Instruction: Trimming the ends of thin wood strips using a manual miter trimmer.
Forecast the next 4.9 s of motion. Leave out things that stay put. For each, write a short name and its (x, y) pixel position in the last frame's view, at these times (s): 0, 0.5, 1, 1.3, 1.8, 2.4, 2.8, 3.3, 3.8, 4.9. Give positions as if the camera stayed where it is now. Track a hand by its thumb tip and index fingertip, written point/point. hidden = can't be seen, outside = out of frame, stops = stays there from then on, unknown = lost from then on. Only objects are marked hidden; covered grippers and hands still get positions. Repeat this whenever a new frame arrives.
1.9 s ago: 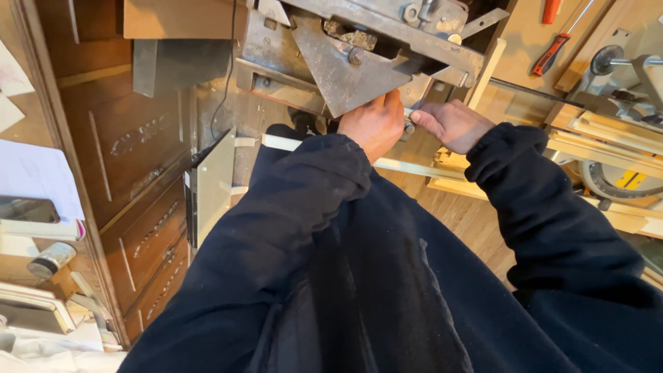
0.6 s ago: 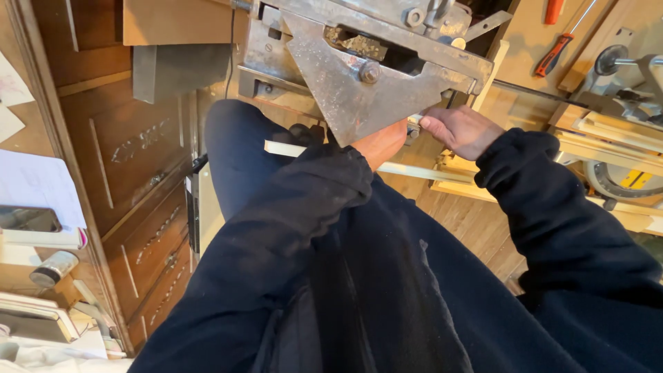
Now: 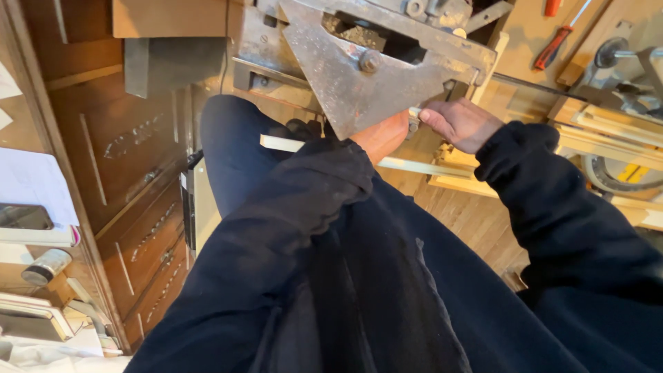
left hand: (398, 117)/(400, 95) (392, 114)/(393, 93) (390, 115)/(389, 92) (390, 114)/(390, 93) (388, 114)/(388, 93) (391, 115)/(390, 103) (390, 113)/(386, 93) (397, 116)/(396, 98) (387, 110)/(390, 90) (391, 117)/(395, 91)

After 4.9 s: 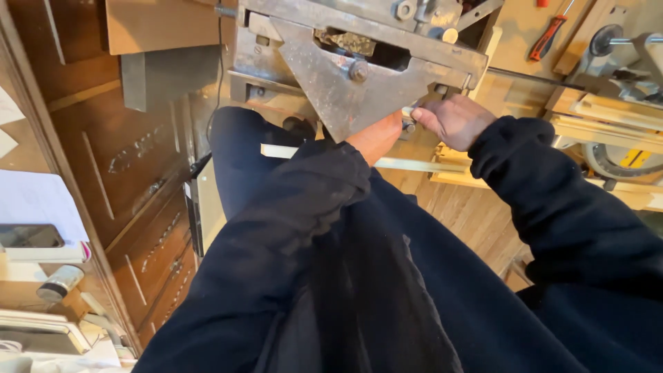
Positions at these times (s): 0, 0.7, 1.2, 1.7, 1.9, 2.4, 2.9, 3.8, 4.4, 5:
short wood strip: (407, 111) (404, 111) (400, 110) (406, 100) (409, 100) (411, 105) (493, 171) (412, 216) (344, 264) (355, 265)
left hand: (388, 112)/(391, 85) (381, 112)/(380, 92) (385, 113)/(382, 107) (389, 110)/(386, 106) (388, 111)/(385, 104) (390, 108)/(390, 100) (368, 101)/(367, 98) (359, 172)/(372, 165) (362, 226)/(368, 209) unknown
right hand: (415, 111)/(428, 119) (415, 115)/(424, 120) (411, 109)/(434, 122) (416, 105)/(435, 121) (419, 102)/(431, 119) (425, 107)/(441, 124) (519, 180)/(484, 205) (429, 232)/(382, 251) (363, 262)/(327, 285) (381, 255)/(342, 278)

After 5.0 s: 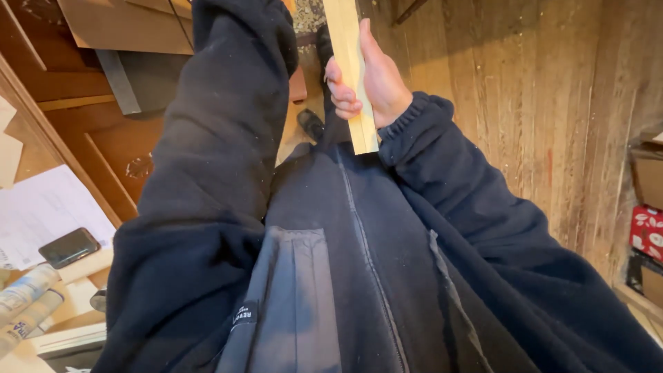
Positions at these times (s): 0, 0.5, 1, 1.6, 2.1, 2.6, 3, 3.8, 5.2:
short wood strip: (348, 52) (339, 3) outside outside outside outside outside outside outside
short wood strip: hidden (331, 11) (323, 6) outside outside outside outside outside outside
small wood block: hidden (278, 56) hidden hidden hidden (233, 35) (248, 48) (262, 48) (263, 33)
right hand: (370, 19)/(342, 80) (373, 39)/(355, 89) (365, 39)/(356, 40) (365, 10)/(353, 14) outside outside outside outside outside

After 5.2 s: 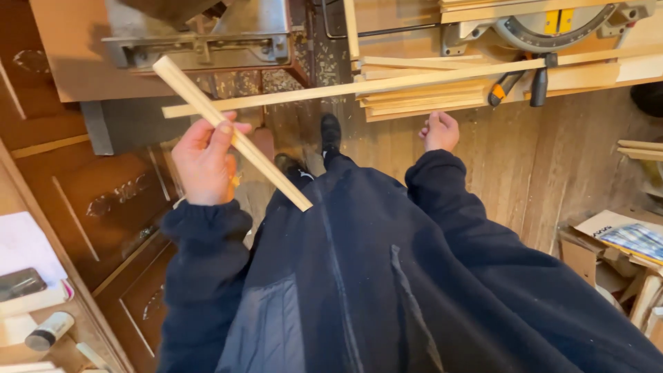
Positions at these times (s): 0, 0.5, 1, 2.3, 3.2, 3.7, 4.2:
short wood strip: (234, 135) (223, 135) (237, 165) (208, 121) (278, 62) (276, 41) (275, 35)
long thin wood strip: (430, 79) (430, 79) (430, 79) (442, 95) (524, 64) (508, 38) (499, 33)
small wood block: (235, 180) (175, 200) (122, 217) hidden hidden hidden hidden
left hand: (228, 125)/(232, 115) (213, 130)/(218, 119) (89, 167)/(98, 161) (201, 128)/(202, 109) (265, 68)/(269, 31) (269, 47)/(264, 31) (266, 42)/(260, 25)
right hand: (434, 114)/(436, 116) (256, 179)/(254, 175) (260, 189)/(273, 181) (298, 106)/(320, 105) (394, 41)/(413, 49) (385, 27)/(406, 38) (312, 28)/(330, 41)

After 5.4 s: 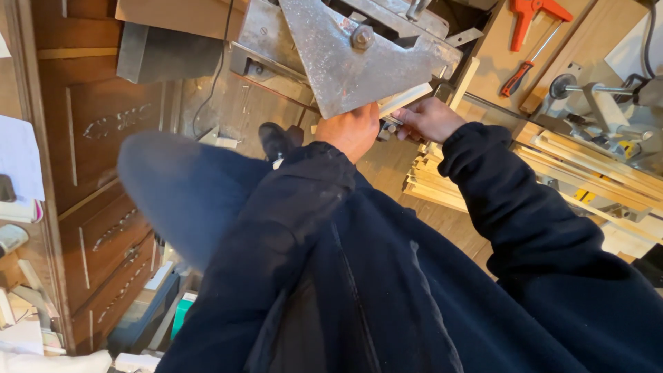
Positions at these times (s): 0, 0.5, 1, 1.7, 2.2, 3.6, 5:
short wood strip: (375, 112) (376, 114) (373, 113) (336, 141) (22, 68) outside outside
long thin wood strip: (539, 178) (538, 181) (537, 181) (508, 192) (406, 234) (332, 96) (346, 88)
left hand: (366, 116)/(365, 105) (365, 117)/(363, 105) (365, 115)/(361, 104) (342, 132)/(352, 113) (32, 82)/(31, 81) outside outside
right hand: (394, 113)/(398, 125) (395, 113)/(397, 121) (393, 110)/(399, 125) (392, 132)/(388, 142) (297, 145)/(312, 166) (353, 109)/(351, 99) (301, 80)/(308, 71)

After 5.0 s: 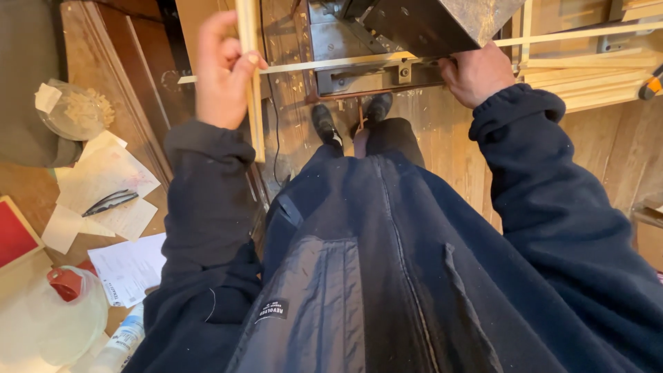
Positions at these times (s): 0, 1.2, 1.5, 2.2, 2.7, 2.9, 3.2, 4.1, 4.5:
long thin wood strip: (497, 44) (501, 41) (504, 39) (479, 43) (428, 65) (416, 69) (418, 71) (423, 72) (434, 68)
small wood block: hidden hidden hidden hidden (220, 127) (224, 109) (229, 101) (236, 98) (236, 99)
left hand: (249, 52)/(240, 21) (240, 70)/(242, 69) (242, 73)/(242, 74) (241, 74)/(244, 75) (178, 101)/(165, 89) (186, 86)/(177, 72) (196, 84)/(189, 72) (207, 82)/(202, 75) (205, 81)/(202, 74)
right hand: (443, 63)/(443, 51) (448, 60)/(443, 46) (447, 60)/(443, 45) (319, 87)/(316, 55) (318, 71)/(318, 66) (318, 72)/(318, 68) (318, 74)/(317, 69) (324, 76)/(322, 70) (328, 74)/(329, 60)

